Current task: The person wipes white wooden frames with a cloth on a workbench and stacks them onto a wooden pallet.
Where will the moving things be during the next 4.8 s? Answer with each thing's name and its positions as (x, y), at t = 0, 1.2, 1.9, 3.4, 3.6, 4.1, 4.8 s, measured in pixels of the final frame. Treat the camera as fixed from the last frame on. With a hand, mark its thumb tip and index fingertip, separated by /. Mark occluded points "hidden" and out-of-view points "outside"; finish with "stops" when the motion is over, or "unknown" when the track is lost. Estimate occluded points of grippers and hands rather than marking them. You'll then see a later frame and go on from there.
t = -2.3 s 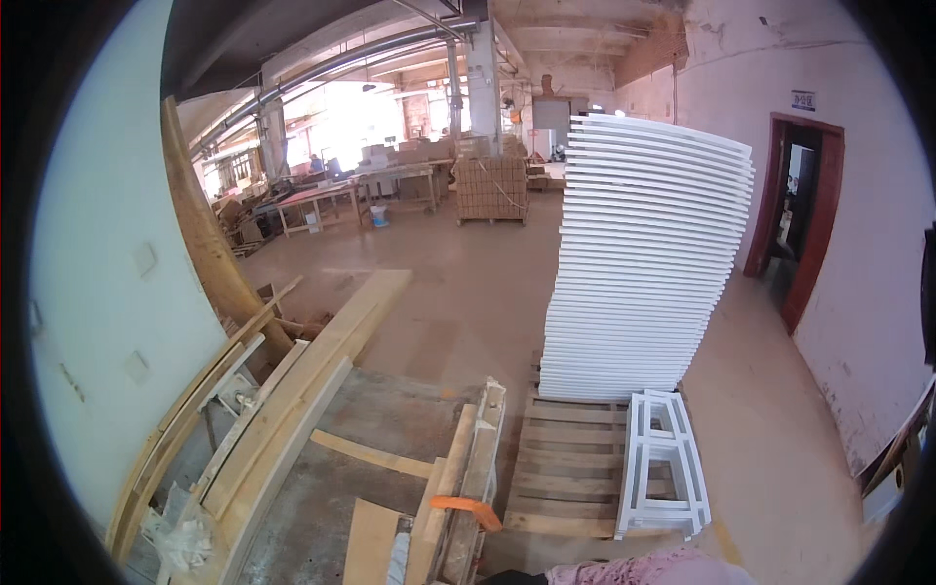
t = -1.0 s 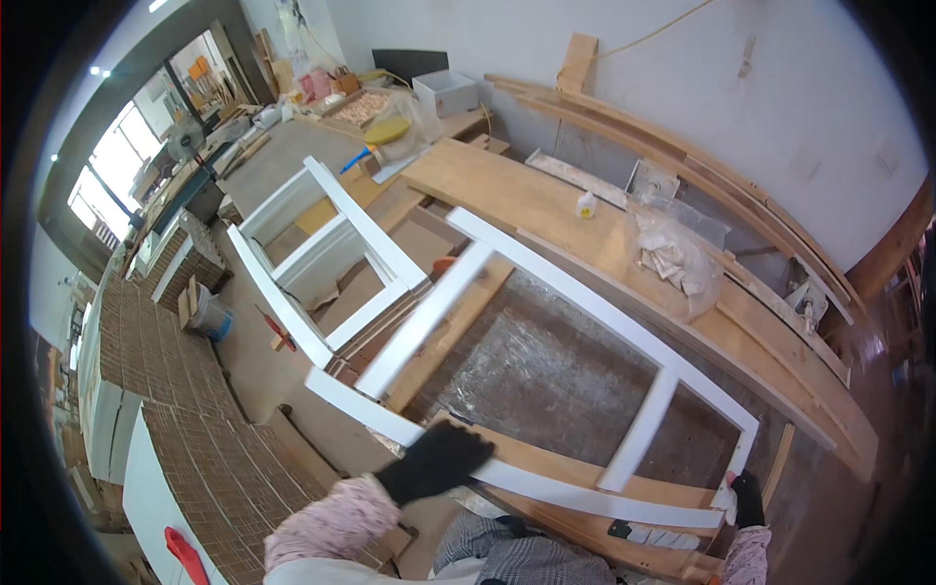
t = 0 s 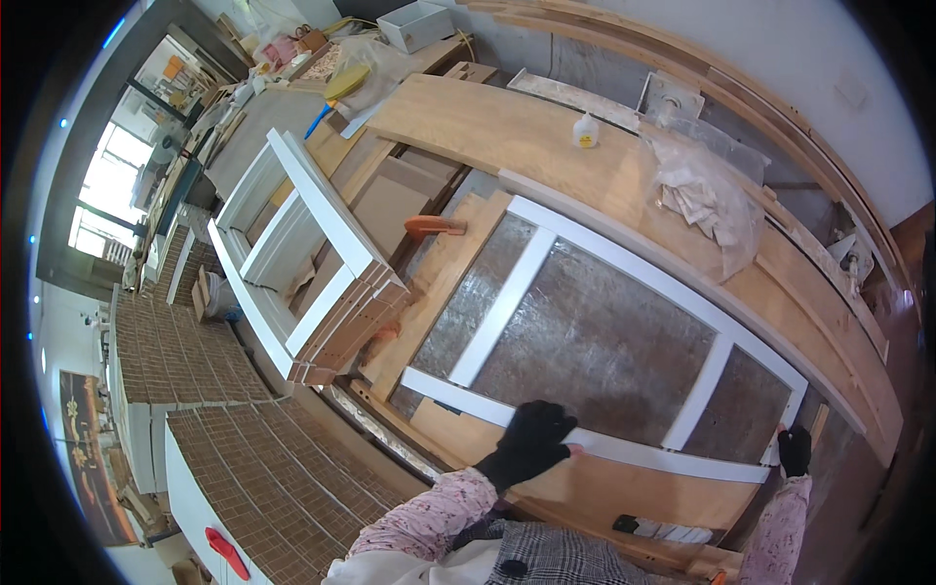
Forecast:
white wooden frame: (607, 348) (646, 378) (643, 378) (593, 338) (609, 343) (604, 349) (640, 375)
white wiping cloth: (774, 450) (772, 463) (749, 488) hidden hidden (541, 332) (691, 375)
left hand: (577, 449)/(573, 423) (568, 443)/(567, 423) (567, 439)/(565, 422) (565, 438)/(568, 431) (544, 438)/(557, 431) (579, 445)/(571, 432) (574, 428)/(574, 412)
right hand: (782, 429)/(791, 434) (775, 444)/(783, 443) (756, 467)/(763, 467) (465, 391)/(465, 384) (458, 390)/(455, 383) (519, 289)/(527, 289) (697, 335)/(709, 332)

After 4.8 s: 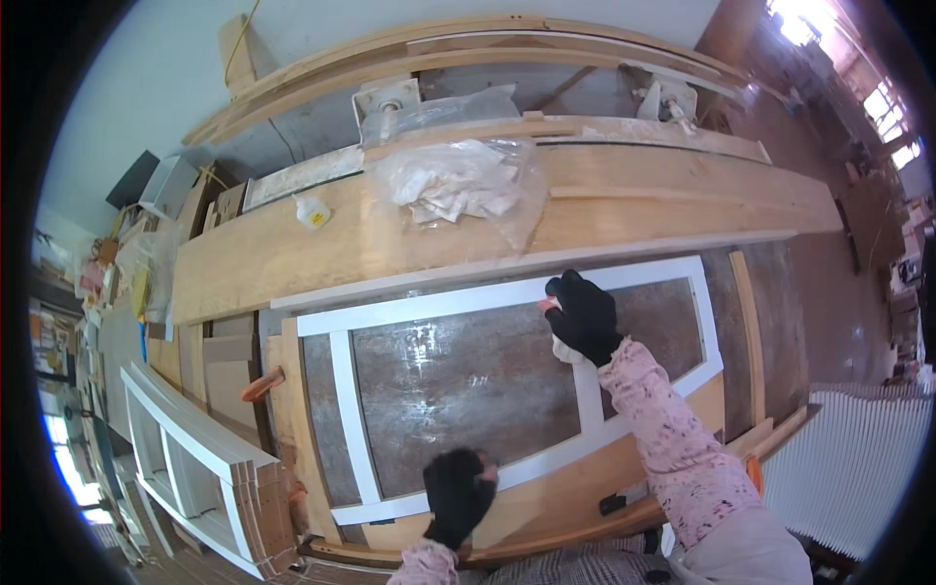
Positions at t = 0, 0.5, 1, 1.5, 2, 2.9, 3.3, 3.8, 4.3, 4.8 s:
white wooden frame: (515, 383) (521, 379) (521, 380) (524, 377) (533, 379) (547, 361) (556, 356) (528, 360) (587, 387) (555, 406)
white wiping cloth: (565, 347) (594, 332) (585, 342) (606, 329) (645, 321) (698, 309) (700, 304) (724, 337) (746, 372) (735, 421)
left hand: (492, 470)/(480, 457) (491, 309)/(474, 286) (491, 308)/(475, 288) (493, 308)/(476, 286) (500, 307)/(485, 285) (474, 311)/(462, 288) (473, 308)/(460, 289) (479, 317)/(462, 288) (510, 402)/(496, 362) (539, 505)/(546, 477)
right hand: (543, 308)/(552, 296) (572, 289)/(578, 279) (564, 296)/(571, 287) (570, 295)/(577, 285) (558, 309)/(560, 300) (690, 276)/(693, 269) (690, 275)/(693, 270) (709, 281)/(711, 277) (752, 359)/(749, 333) (732, 399)/(741, 387)

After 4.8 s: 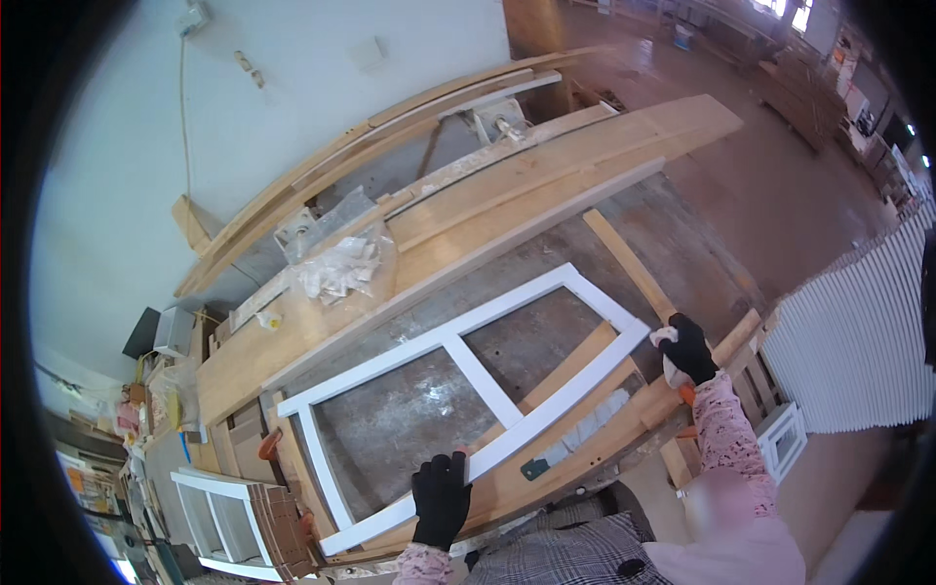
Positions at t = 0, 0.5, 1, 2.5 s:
white wiping cloth: (670, 358) (633, 348) (634, 348) (506, 326)
left hand: (468, 482)/(459, 454) (499, 472)/(482, 442) (498, 472)/(482, 441) (485, 488)/(461, 459)
right hand: (652, 339)/(662, 325) (621, 328)/(629, 319) (627, 326)/(633, 319) (480, 317)/(479, 306)

